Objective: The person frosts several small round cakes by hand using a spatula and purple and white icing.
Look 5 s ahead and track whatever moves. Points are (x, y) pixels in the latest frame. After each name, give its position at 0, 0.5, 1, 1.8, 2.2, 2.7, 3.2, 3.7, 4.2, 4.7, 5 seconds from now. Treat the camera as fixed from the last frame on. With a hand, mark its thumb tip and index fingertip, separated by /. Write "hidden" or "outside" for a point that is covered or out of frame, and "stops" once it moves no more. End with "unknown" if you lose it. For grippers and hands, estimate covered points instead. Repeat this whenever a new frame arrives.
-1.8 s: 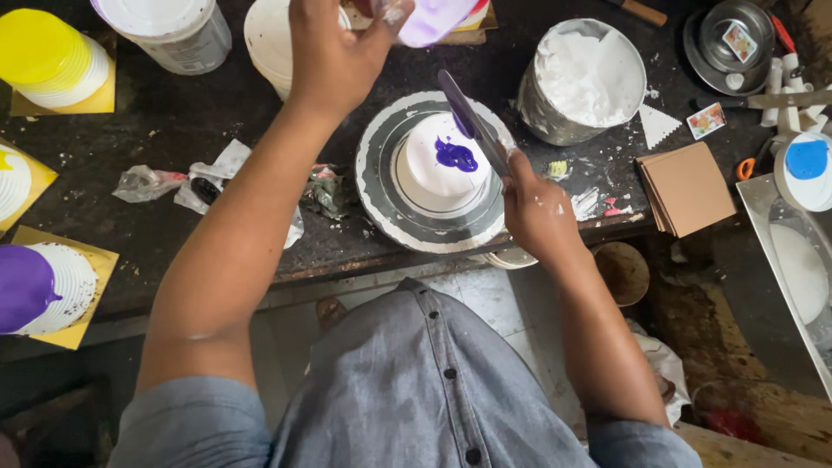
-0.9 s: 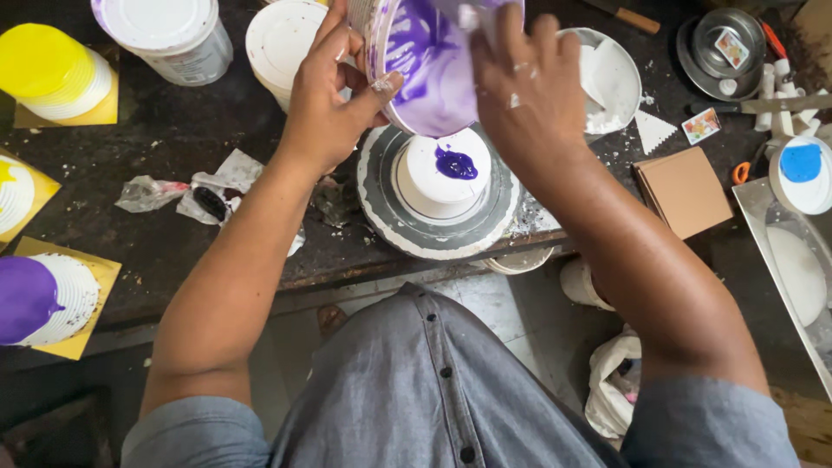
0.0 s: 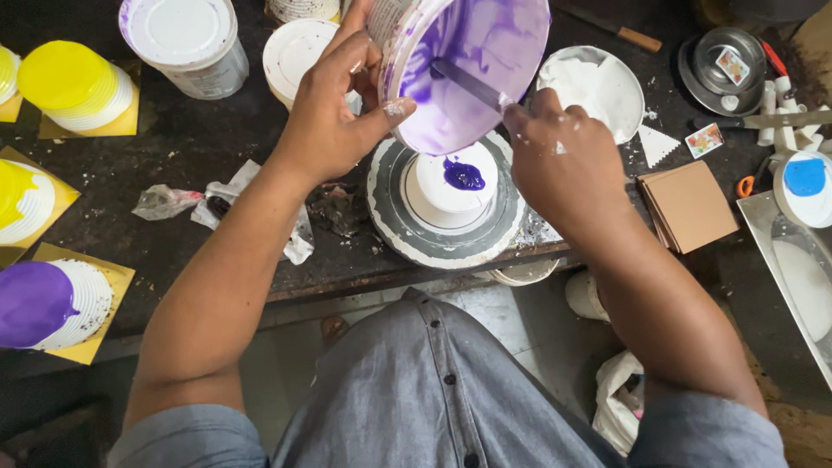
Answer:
plastic tub of purple icing: (462, 68) (467, 79) (463, 65) (468, 60) (461, 65) (464, 68) (480, 65) (499, 59) (486, 51) (452, 69) (439, 55)
metal icing spatula: (478, 88) (513, 40) (487, 85) (467, 107) (462, 108) (485, 75) (496, 84) (496, 114) (480, 178) (474, 77) (492, 137)
left hand: (410, 106)/(380, 86) (414, 110)/(382, 89) (414, 110)/(389, 82) (415, 113)/(388, 93) (408, 111)/(387, 86) (412, 117)/(392, 81) (423, 122)/(415, 68) (438, 119)/(425, 87) (446, 119)/(429, 96) (420, 100)/(393, 71) (406, 83)/(371, 25)
right hand: (532, 122)/(520, 103) (540, 105)/(530, 83) (518, 137)/(504, 114) (512, 147)/(502, 124) (511, 147)/(499, 126) (529, 137)/(517, 110) (532, 121)/(522, 107) (521, 144)/(506, 112) (471, 175)/(455, 155) (487, 159)/(487, 134) (521, 200)/(516, 179)

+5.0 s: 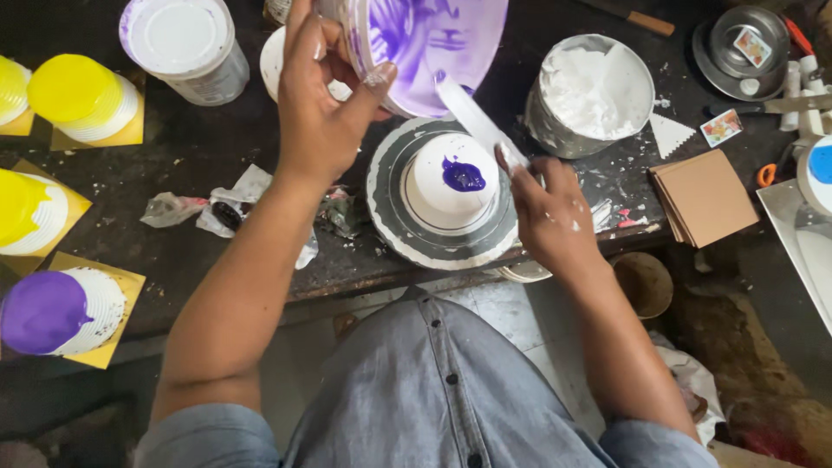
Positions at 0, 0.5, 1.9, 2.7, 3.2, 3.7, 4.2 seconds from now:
plastic tub of purple icing: (422, 45) (458, 52) (187, 115) (129, 138) stops
metal icing spatula: (484, 127) (512, 122) (479, 143) (470, 201) (458, 203) (455, 207) (450, 211)
small white cake with purple top: (451, 182) (451, 182) (451, 182) (451, 182) (421, 190) stops
round metal cake turntable: (445, 192) (445, 192) (445, 192) (413, 191) (410, 196) stops
left hand: (390, 77)/(351, 18) (417, 116)/(389, 99) (184, 150)/(172, 157) (323, 182)/(313, 175) (318, 233)/(347, 236) (320, 254)/(370, 252) (292, 245)/(342, 238)
right hand: (515, 190)/(509, 170) (551, 187)/(542, 150) (510, 202)/(500, 176) (495, 251)/(497, 234) (490, 242)/(495, 233) (492, 250)/(494, 235) (491, 253)/(486, 234)

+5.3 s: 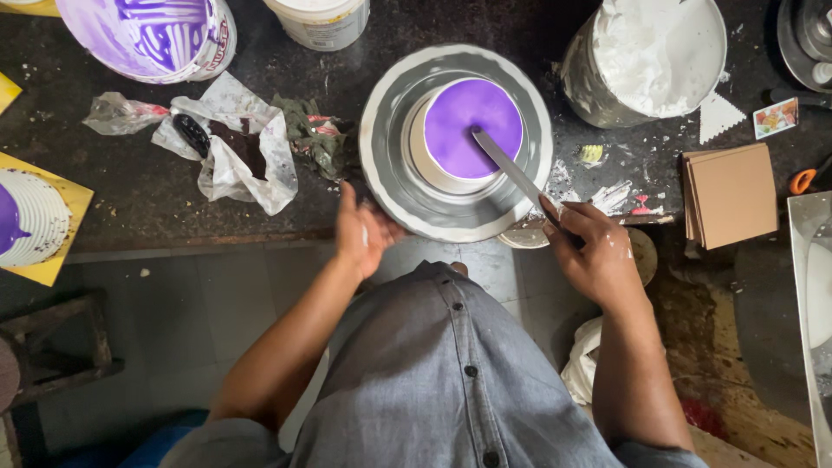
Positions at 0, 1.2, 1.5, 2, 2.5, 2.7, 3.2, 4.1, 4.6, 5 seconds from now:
metal icing spatula: (515, 175) (507, 180) (512, 165) (514, 173) (529, 168) (516, 176) (512, 164) (507, 169) (479, 210) (483, 208)
small white cake with purple top: (465, 134) (466, 133) (465, 133) (467, 144) (469, 142) (470, 136) (464, 132) (473, 134) (474, 142) (487, 132)
round metal cake turntable: (455, 143) (454, 141) (456, 142) (458, 151) (460, 151) (461, 147) (456, 140) (463, 143) (466, 150) (477, 143)
left hand: (340, 182)/(393, 191) (339, 182)/(398, 187) (330, 180)/(379, 176) (334, 167)/(374, 166) (388, 78)/(386, 94) (394, 70)/(398, 89) (415, 231)/(420, 233) (388, 208)/(409, 213) (360, 190)/(399, 196) (353, 192)/(394, 188)
right hand: (549, 231)/(550, 206) (541, 235)/(543, 205) (549, 226)/(550, 197) (552, 229)/(551, 202) (554, 224)/(556, 202) (552, 229)/(550, 205) (542, 222)/(546, 198) (539, 224)/(543, 205) (526, 247)/(521, 223) (515, 241)/(489, 232)

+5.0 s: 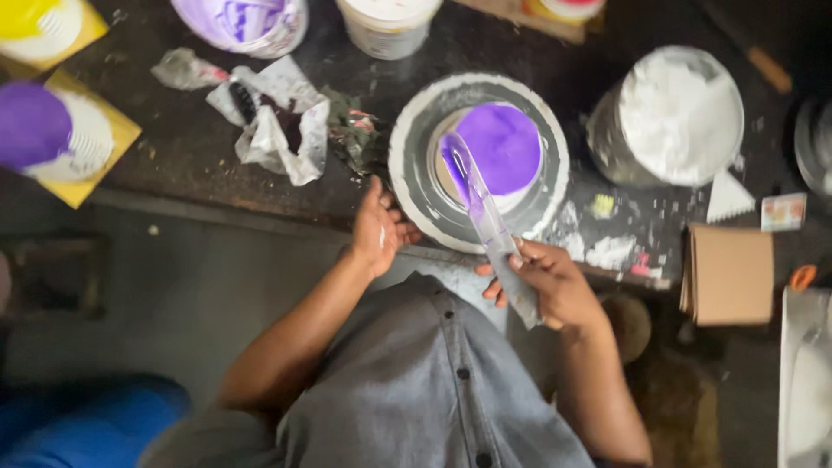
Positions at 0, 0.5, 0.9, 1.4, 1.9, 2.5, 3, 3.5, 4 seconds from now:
plastic tub of purple icing: (243, 18) (243, 18) (271, 24) (282, 20) (303, 31) (294, 14) stops
metal icing spatula: (490, 224) (385, 154) (278, 35) (317, 92) (334, 114) (449, 126) (397, 104) (414, 197) (405, 213)
dark stained wiping rag: (354, 130) (354, 130) (354, 130) (354, 130) (354, 130) (393, 132) (412, 152) (412, 131) (359, 128)
left hand: (370, 177)/(410, 186) (242, 46)/(240, 55) (246, 45)/(238, 39) (237, 38)/(231, 32) (239, 42)/(232, 35) (383, 125)/(390, 115) (406, 149)/(407, 141) (399, 112)/(397, 107) (365, 98)/(364, 54)
right hand: (512, 263)/(490, 248) (408, 195)/(392, 182) (307, 96)/(306, 66) (340, 140)/(334, 120) (345, 130)/(344, 142) (438, 175)/(445, 158) (406, 169)/(416, 141) (411, 217)/(419, 225) (408, 249)/(407, 254)

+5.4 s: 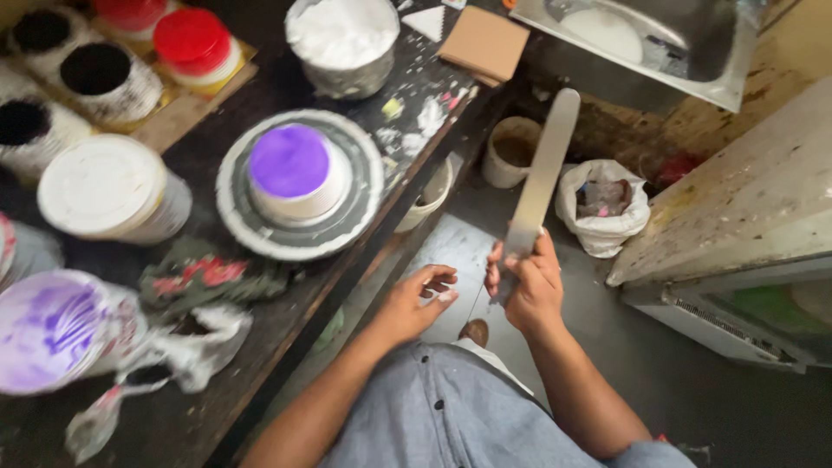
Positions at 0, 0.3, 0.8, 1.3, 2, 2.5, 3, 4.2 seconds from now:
metal icing spatula: (542, 182) (584, 192) (640, 111) (608, 27) (329, 169) (310, 246) (329, 266) (369, 332)
small white cake with purple top: (298, 173) (298, 173) (298, 173) (298, 173) (298, 173) (298, 173) (260, 292) (358, 454)
square gold cake board with brown back: (485, 43) (485, 43) (524, 9) outside (433, 397) (325, 454) (300, 377) (372, 445)
left hand: (452, 296)/(452, 274) (498, 238)/(492, 206) (500, 95)/(512, 57) (494, 77)/(501, 50) (400, 432)/(378, 418) (316, 450)/(300, 442) (269, 391)/(274, 359) outside/(355, 458)
right hand: (508, 268)/(512, 238) (563, 254)/(567, 221) (623, 171)/(627, 141) (604, 89)/(598, 62) (370, 177)/(346, 154) (324, 256)/(306, 235) (342, 270)/(319, 258) (376, 301)/(359, 296)

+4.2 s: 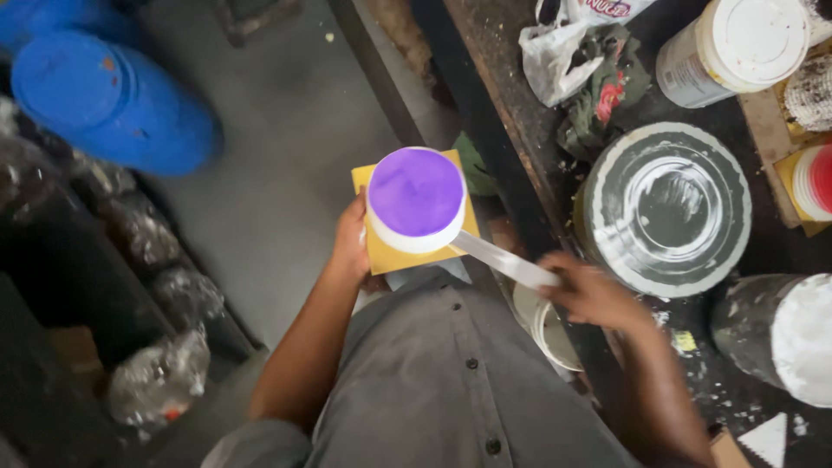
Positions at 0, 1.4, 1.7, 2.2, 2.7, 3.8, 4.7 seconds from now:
metal icing spatula: (507, 264) outside (705, 107) (715, 87) (727, 128) (756, 101) (740, 269)
small white cake with purple top: (416, 199) (375, 10) (464, 27) (566, 43) (637, 60) outside outside
square gold cake board with brown back: (413, 214) outside (461, 7) (553, 40) (621, 60) outside outside
white round tub lid: hidden outside (611, 84) (618, 82) (642, 101) stops
left hand: (362, 187)/(387, 186) outside outside outside/(557, 1) outside outside (614, 191)/(621, 167)
right hand: (543, 290)/(547, 274) outside (653, 105)/(658, 107) (634, 106)/(647, 126) (640, 134)/(642, 137) (661, 123)/(664, 138) (649, 308)/(697, 305)

